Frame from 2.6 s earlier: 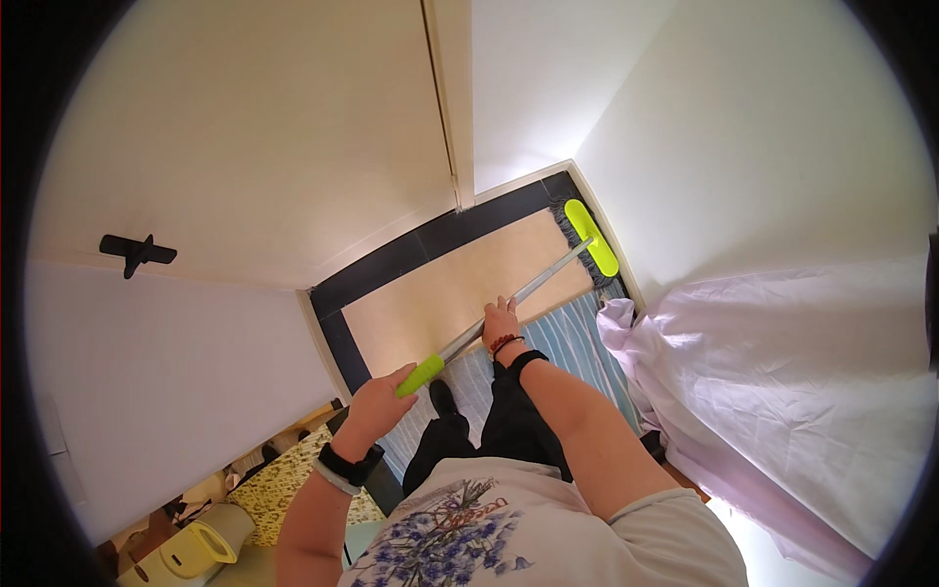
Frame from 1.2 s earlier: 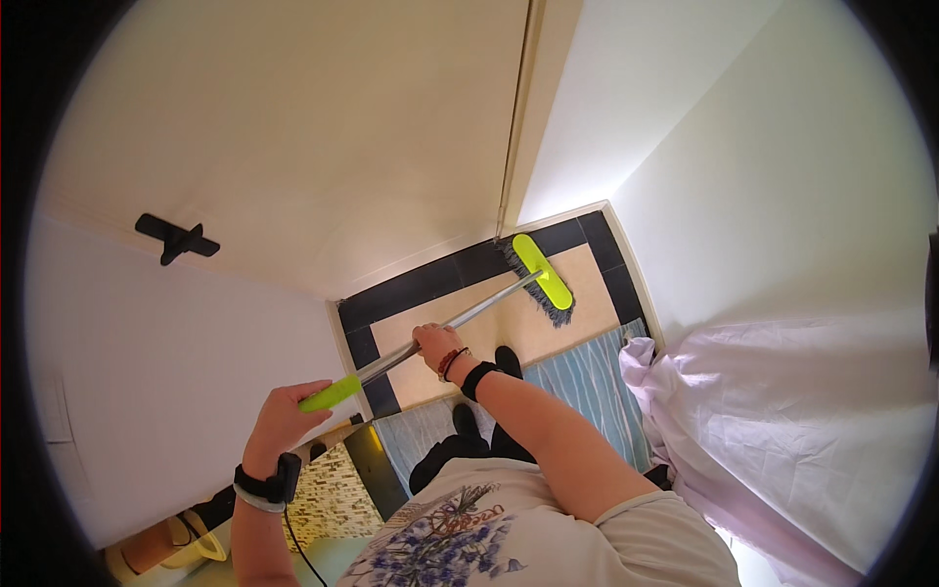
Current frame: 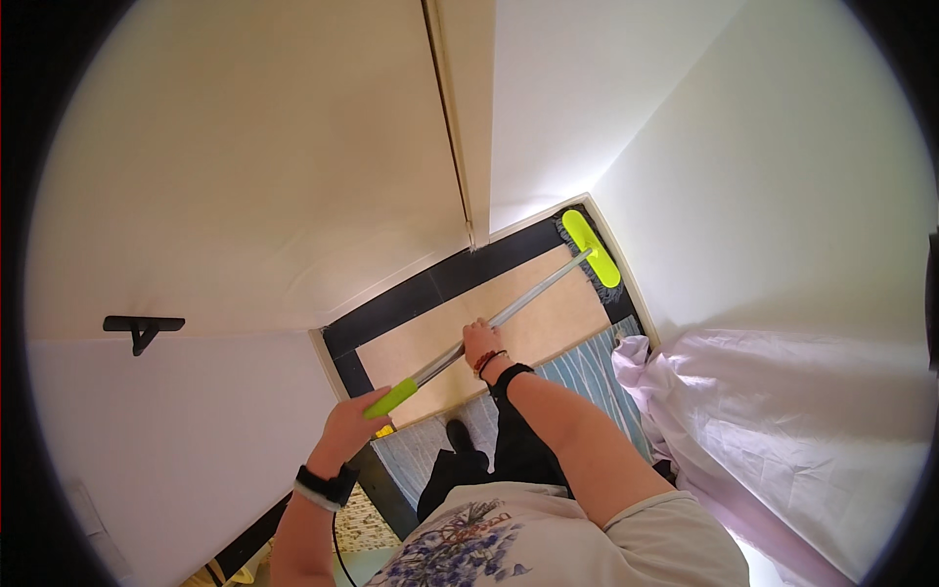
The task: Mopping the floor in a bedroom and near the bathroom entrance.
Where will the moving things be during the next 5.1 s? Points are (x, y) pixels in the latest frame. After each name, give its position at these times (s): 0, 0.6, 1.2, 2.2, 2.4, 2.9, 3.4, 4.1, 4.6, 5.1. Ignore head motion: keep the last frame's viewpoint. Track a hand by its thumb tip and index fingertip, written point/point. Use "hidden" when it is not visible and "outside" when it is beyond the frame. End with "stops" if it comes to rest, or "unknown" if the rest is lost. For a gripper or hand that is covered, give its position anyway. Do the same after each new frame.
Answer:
lime green flat mop with metal handle: (514, 308) (432, 368) (478, 312) (493, 356) (452, 405) (444, 422) (527, 382) (531, 396) (433, 441) (408, 498)
left hand: (395, 422)/(394, 389) (303, 519)/(297, 491) (340, 423)/(338, 394) (383, 493)/(377, 461) (335, 536)/(328, 505) (328, 539)/(322, 512) (427, 496)/(426, 466) (452, 515)/(443, 488) (431, 579)/(413, 563) outside
right hand: (473, 340)/(474, 334) (378, 433)/(376, 421) (433, 349)/(432, 342) (451, 402)/(453, 395) (405, 456)/(406, 441) (403, 459)/(402, 447) (489, 404)/(489, 393) (507, 393)/(506, 396) (429, 462)/(436, 468) (429, 550)/(437, 549)

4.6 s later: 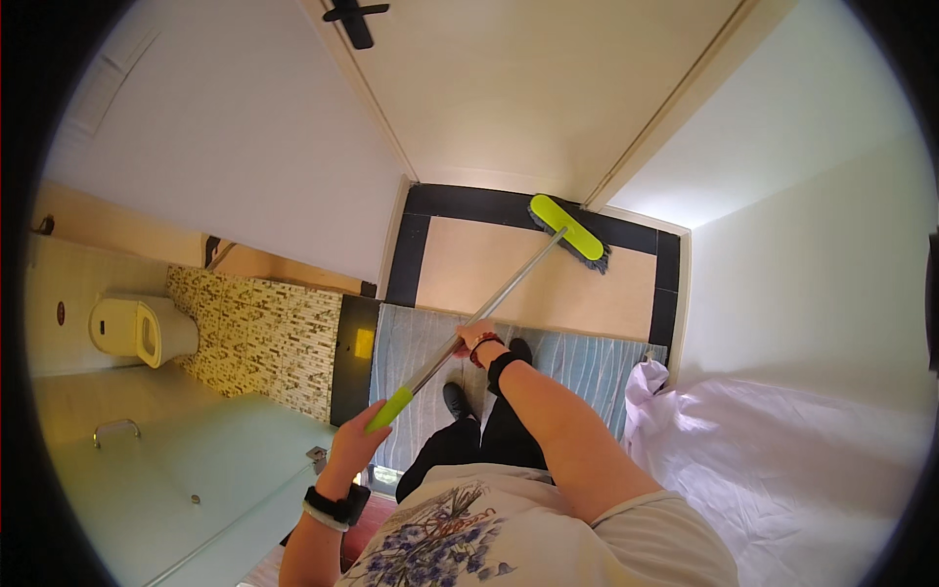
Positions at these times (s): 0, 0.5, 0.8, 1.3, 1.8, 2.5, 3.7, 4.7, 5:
lime green flat mop with metal handle: (499, 296) (420, 343) (423, 323) (477, 291) (555, 313) (476, 313) (385, 393) (380, 330) (382, 390)
left hand: (396, 432)/(387, 404) (364, 540)/(350, 513) (380, 504)/(364, 476) (433, 467)/(417, 423) (481, 447)/(481, 400) (392, 452)/(387, 417) (381, 584)/(369, 562) (382, 465)/(367, 437) (367, 551)/(355, 522)
right hand: (461, 327)/(462, 337) (387, 418)/(393, 424) (405, 383)/(408, 390) (460, 341)/(461, 342) (534, 344)/(534, 344) (454, 340)/(457, 341) (385, 464)/(400, 480) (406, 385)/(392, 369) (396, 468)/(391, 462)

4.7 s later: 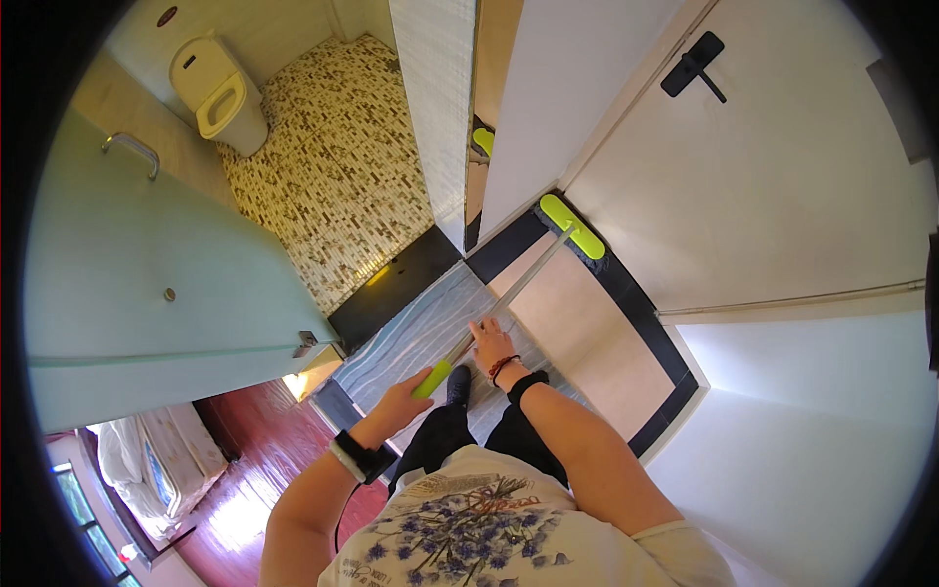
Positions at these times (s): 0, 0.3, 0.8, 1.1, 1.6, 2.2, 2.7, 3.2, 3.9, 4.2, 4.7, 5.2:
lime green flat mop with metal handle: (514, 291) (475, 339) (480, 354) (525, 337) (573, 340) (538, 399) (567, 409) (624, 388) (601, 407) (594, 429) (635, 425) (656, 429)
left hand: (437, 406)/(434, 370) (356, 479)/(358, 441) (349, 482)/(355, 447) (410, 458)/(415, 422) (497, 455)/(497, 418) (408, 524)/(418, 483) (441, 524)/(448, 482) (531, 478)/(540, 440) (475, 503)/(491, 461) (460, 521)/(473, 477) (537, 489)/(555, 454) (577, 486)/(599, 456)
right hand: (482, 347)/(479, 325) (415, 410)/(413, 401) (412, 414)/(409, 403) (460, 389)/(458, 381) (522, 387)/(522, 375) (451, 452)/(454, 438) (473, 445)/(475, 433) (554, 406)/(553, 400) (509, 431)/(513, 424) (491, 451)/(496, 438) (566, 429)/(567, 425) (602, 435)/(604, 428)

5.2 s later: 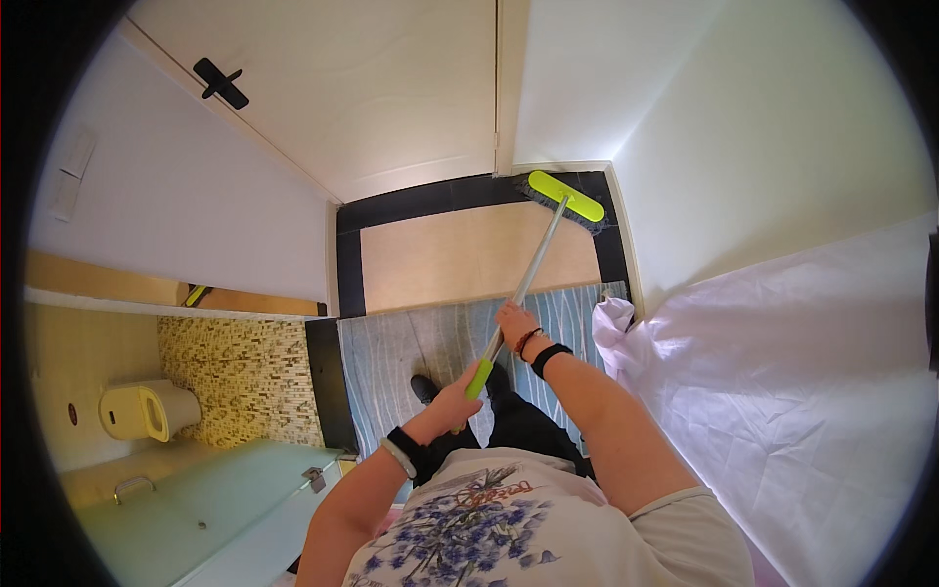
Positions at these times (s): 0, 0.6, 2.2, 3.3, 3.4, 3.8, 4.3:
lime green flat mop with metal handle: (530, 274) (511, 321) (442, 352) (424, 305) (435, 296) (495, 251) (511, 249)
left hand: (486, 403)/(481, 359) (411, 481)/(411, 437) (345, 490)/(339, 456) (327, 419)/(331, 384) (339, 406)/(344, 369) (410, 344)/(420, 309) (428, 346)/(431, 314)
right hand: (509, 327)/(505, 320) (458, 398)/(454, 391) (411, 407)/(409, 401) (409, 350)/(405, 349) (423, 340)/(415, 336) (479, 293)/(473, 285) (493, 292)/(491, 280)

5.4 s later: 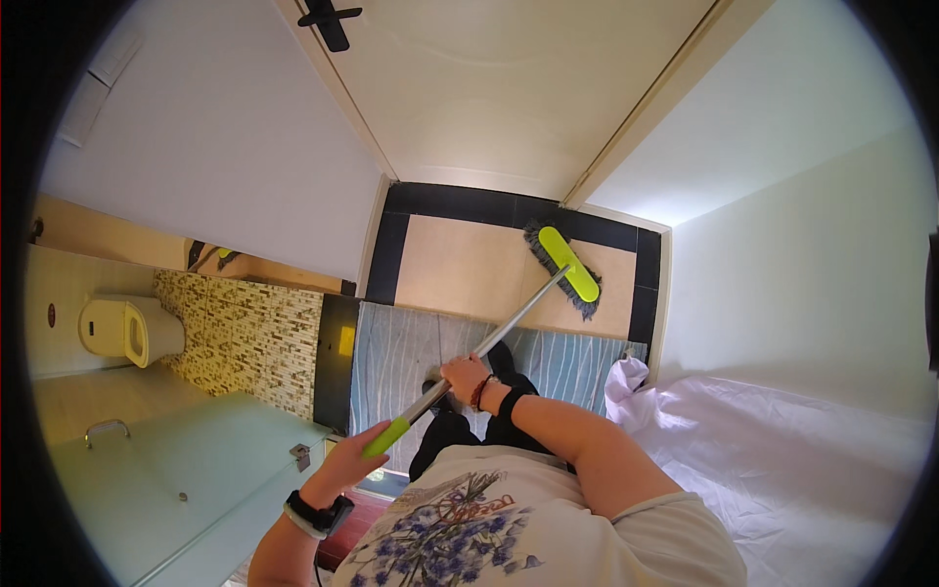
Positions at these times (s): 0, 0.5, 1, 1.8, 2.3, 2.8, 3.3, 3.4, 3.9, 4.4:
lime green flat mop with metal handle: (502, 330) (539, 309) (472, 348) (449, 342) (482, 306) (422, 358) (385, 385) (389, 379) (414, 325) (471, 365)
left hand: (392, 460)/(391, 423) (464, 421)/(464, 383) (380, 478)/(375, 443) (371, 491)/(364, 458) (433, 438)/(424, 403) (357, 498)/(349, 466) (337, 532)/(330, 505) (340, 520)/(333, 494) (389, 443)/(383, 415) (458, 453)/(462, 454)
right hand: (456, 385)/(454, 379) (511, 344)/(509, 333) (441, 398)/(440, 386) (427, 407)/(420, 395) (474, 361)/(464, 340) (402, 413)/(402, 402) (375, 454)/(373, 446) (387, 445)/(376, 431) (404, 390)/(416, 380) (472, 428)/(474, 430)

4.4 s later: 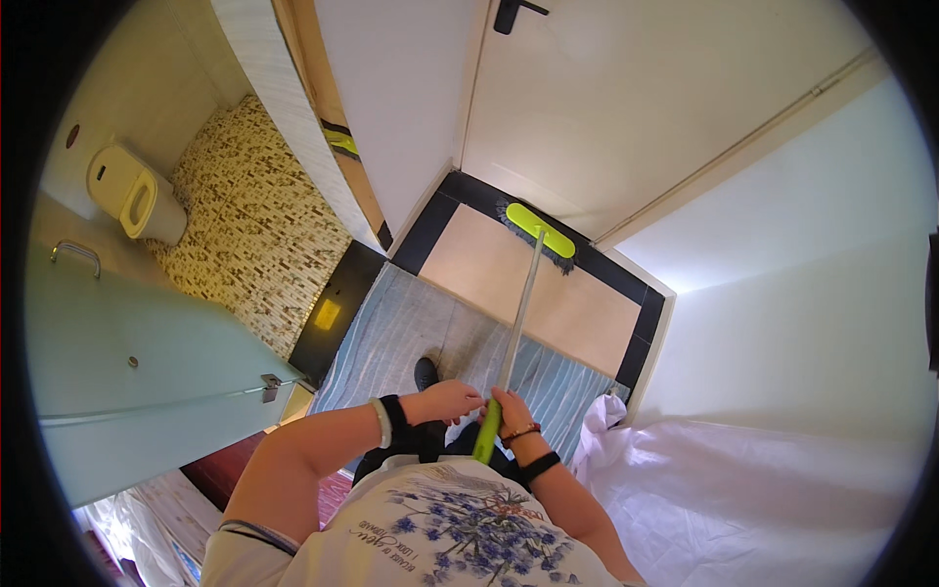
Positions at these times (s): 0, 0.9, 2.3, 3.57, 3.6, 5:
lime green flat mop with metal handle: (518, 326) (534, 405) (510, 377) (430, 248) (423, 248) (556, 277)
left hand: (487, 402)/(484, 408) (543, 496)/(552, 496) (533, 476)/(543, 473) (432, 323)/(431, 298) (414, 322)/(413, 297) (486, 257)/(489, 262)
right hand: (499, 386)/(496, 392) (553, 556)/(566, 532) (558, 538)/(567, 508) (469, 319)/(464, 320) (463, 318)/(461, 315) (543, 299)/(543, 295)

